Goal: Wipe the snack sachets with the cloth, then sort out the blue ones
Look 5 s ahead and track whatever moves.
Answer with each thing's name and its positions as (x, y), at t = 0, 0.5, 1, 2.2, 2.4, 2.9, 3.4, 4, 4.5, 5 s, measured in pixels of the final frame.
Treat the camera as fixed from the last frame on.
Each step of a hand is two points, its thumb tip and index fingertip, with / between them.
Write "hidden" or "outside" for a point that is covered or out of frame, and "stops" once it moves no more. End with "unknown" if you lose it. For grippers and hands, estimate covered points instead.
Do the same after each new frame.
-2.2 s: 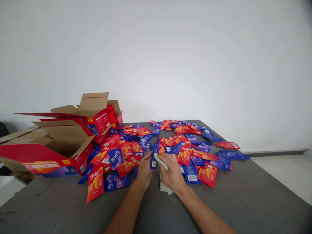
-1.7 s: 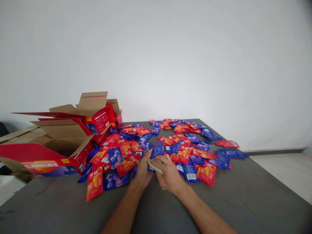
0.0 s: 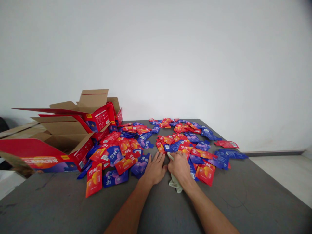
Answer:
pale green cloth: (175, 182) (175, 182) (173, 183) (164, 177) (164, 177) (162, 179) (164, 157) (154, 174) (183, 182) (183, 183)
red snack sachet: (160, 148) (157, 154) (159, 156) (156, 154) (155, 154) (156, 157) (158, 164) (154, 154) (139, 162) (140, 163)
left hand: (167, 166)/(167, 155) (160, 158)/(160, 163) (158, 161)/(155, 149) (157, 157)/(157, 149) (153, 151)/(152, 146) (153, 149)/(157, 151) (156, 151)/(161, 151) (153, 151)/(153, 146) (156, 161)/(159, 155) (169, 169)/(171, 169)
right hand: (173, 161)/(169, 158) (173, 160)/(168, 156) (168, 161)/(162, 157) (163, 160)/(155, 152) (166, 156)/(162, 148) (157, 163)/(149, 156) (167, 157)/(159, 150) (157, 177)/(145, 173) (178, 160)/(172, 155) (177, 161)/(172, 156)

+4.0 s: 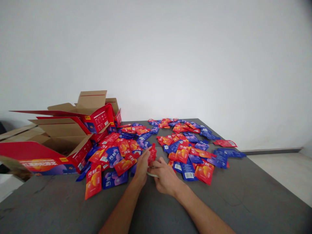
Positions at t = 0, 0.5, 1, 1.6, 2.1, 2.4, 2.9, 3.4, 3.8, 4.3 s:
pale green cloth: (153, 174) (182, 182) (182, 183) (181, 184) (180, 182) (177, 184) (165, 181) (168, 166) (156, 168) (159, 180)
red snack sachet: (152, 155) (137, 163) stops
red snack sachet: hidden (172, 168) (172, 168) (171, 169) (167, 168) (166, 171) (155, 156) (159, 160) (155, 152) (153, 154)
left hand: (151, 151)/(152, 147) (155, 161)/(158, 155) (168, 169)/(170, 169) (171, 169)/(173, 164) (161, 169)/(163, 164) (164, 171)/(163, 166) (154, 165)/(156, 156) (159, 173)/(162, 148) (154, 160)/(154, 145) (154, 154)/(151, 147)
right hand: (156, 177)/(144, 173) (176, 160)/(171, 155) (176, 161)/(171, 156) (175, 162)/(170, 155) (176, 161)/(170, 154) (172, 162)/(165, 155) (161, 164)/(152, 157) (169, 155)/(161, 146) (158, 167)/(147, 160) (159, 161)/(152, 154)

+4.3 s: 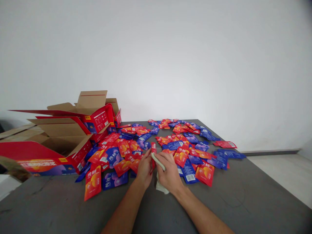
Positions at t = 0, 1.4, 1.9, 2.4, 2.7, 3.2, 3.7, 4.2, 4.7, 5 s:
pale green cloth: (160, 181) (177, 182) (174, 189) (168, 183) (168, 186) (157, 168) (164, 183) (166, 182) (163, 186) (172, 183)
red snack sachet: (154, 155) (150, 152) (141, 155) hidden hidden hidden hidden hidden hidden hidden
red snack sachet: hidden (168, 154) (166, 159) (159, 162) (158, 163) (154, 160) (151, 159) (160, 161) (153, 152) (149, 152)
left hand: (155, 155)/(152, 147) (152, 157)/(153, 150) (151, 159)/(154, 156) (157, 158)/(157, 150) (159, 163)/(160, 149) (155, 156)/(157, 148) (149, 153)/(146, 148) (155, 151)/(159, 150) (149, 151)/(152, 146) (152, 155)/(153, 149)
right hand: (160, 162)/(153, 154) (175, 159)/(175, 151) (166, 168)/(163, 167) (163, 161)/(159, 155) (162, 162)/(155, 158) (161, 170)/(150, 166) (161, 162)/(156, 156) (162, 160)/(156, 153) (157, 173)/(147, 170) (170, 160)/(166, 150)

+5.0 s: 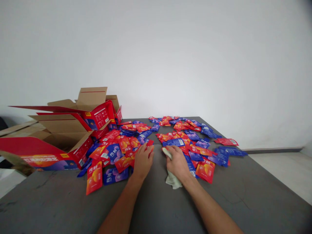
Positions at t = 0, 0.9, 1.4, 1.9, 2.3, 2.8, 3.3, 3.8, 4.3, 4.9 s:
pale green cloth: (172, 179) (175, 188) (172, 182) (164, 181) (166, 172) (166, 173) (159, 180) (153, 166) (170, 177) (170, 178)
red snack sachet: (148, 148) (137, 159) (137, 159) (137, 159) (137, 159) (137, 159) (137, 159) (137, 159) hidden hidden
blue snack sachet: (174, 143) (163, 147) (160, 153) (155, 152) (159, 159) (153, 153) (154, 153) (155, 152) (141, 148) (136, 156)
red snack sachet: hidden hidden hidden hidden hidden hidden hidden hidden (148, 169) (138, 167)
left hand: (152, 152)/(153, 146) (161, 164)/(162, 157) (163, 164)/(165, 153) (155, 155)/(155, 143) (159, 164)/(161, 144) (152, 150)/(147, 142) unknown
right hand: (170, 157)/(166, 147) (167, 167)/(164, 165) (168, 158)/(164, 152) (158, 160)/(152, 156) (166, 156)/(158, 148) (166, 155)/(159, 149) (158, 160)/(150, 154) (156, 167)/(146, 161) (171, 161)/(164, 155) (171, 161)/(165, 156)

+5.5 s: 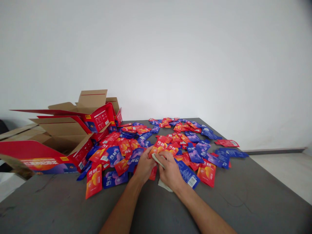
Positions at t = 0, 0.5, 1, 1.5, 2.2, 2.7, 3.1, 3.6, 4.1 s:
pale green cloth: (162, 180) (166, 160) (165, 173) (158, 180) (161, 181) (176, 179) (175, 180) (172, 181) (168, 181)
red snack sachet: (156, 151) (159, 157) (155, 151) (156, 154) (149, 147) (138, 150) stops
red snack sachet: hidden hidden hidden (171, 151) (171, 151) (169, 154) (170, 155) (163, 153) (159, 155)
red snack sachet: (153, 173) (153, 173) (153, 173) (153, 173) (153, 173) (153, 173) (143, 170) (155, 176) (155, 176)
left hand: (160, 157)/(159, 148) (162, 165)/(163, 148) (153, 150)/(152, 146) (152, 149)/(156, 150) (152, 151)/(152, 143) (151, 155)/(152, 150) (165, 163)/(166, 153) (160, 158)/(159, 150) (161, 166)/(161, 148)
right hand: (161, 163)/(152, 155) (170, 157)/(162, 148) (169, 155)/(164, 146) (159, 162)/(151, 155) (160, 166)/(151, 159) (178, 160)/(174, 152) (176, 160)/(172, 153) (168, 159)/(161, 155) (167, 158)/(159, 152)

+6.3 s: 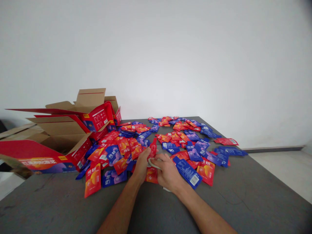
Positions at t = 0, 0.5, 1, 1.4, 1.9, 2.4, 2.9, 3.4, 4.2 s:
pale green cloth: (155, 165) (185, 179) (184, 179) (178, 182) (166, 184) (158, 159) (166, 176) (162, 181) (170, 179)
red snack sachet: (153, 150) (138, 153) (135, 158) stops
red snack sachet: hidden (171, 162) (169, 157) (161, 156) (161, 150) (162, 148) (154, 149) (158, 150) (149, 147)
red snack sachet: (152, 175) (152, 175) (136, 172) (145, 182) stops
left hand: (152, 148)/(156, 150) (145, 155)/(146, 148) (156, 175)/(165, 159) (158, 161)/(156, 151) (158, 164)/(159, 147) (160, 163)/(159, 145) (153, 151)/(151, 146) (154, 162)/(153, 143) (149, 153)/(147, 141)
right hand: (159, 169)/(148, 164) (181, 157)/(175, 151) (179, 158)/(179, 153) (171, 160)/(169, 155) (160, 162)/(152, 156) (162, 164)/(151, 156) (168, 155)/(161, 147) (160, 161)/(151, 154) (169, 159)/(159, 152)

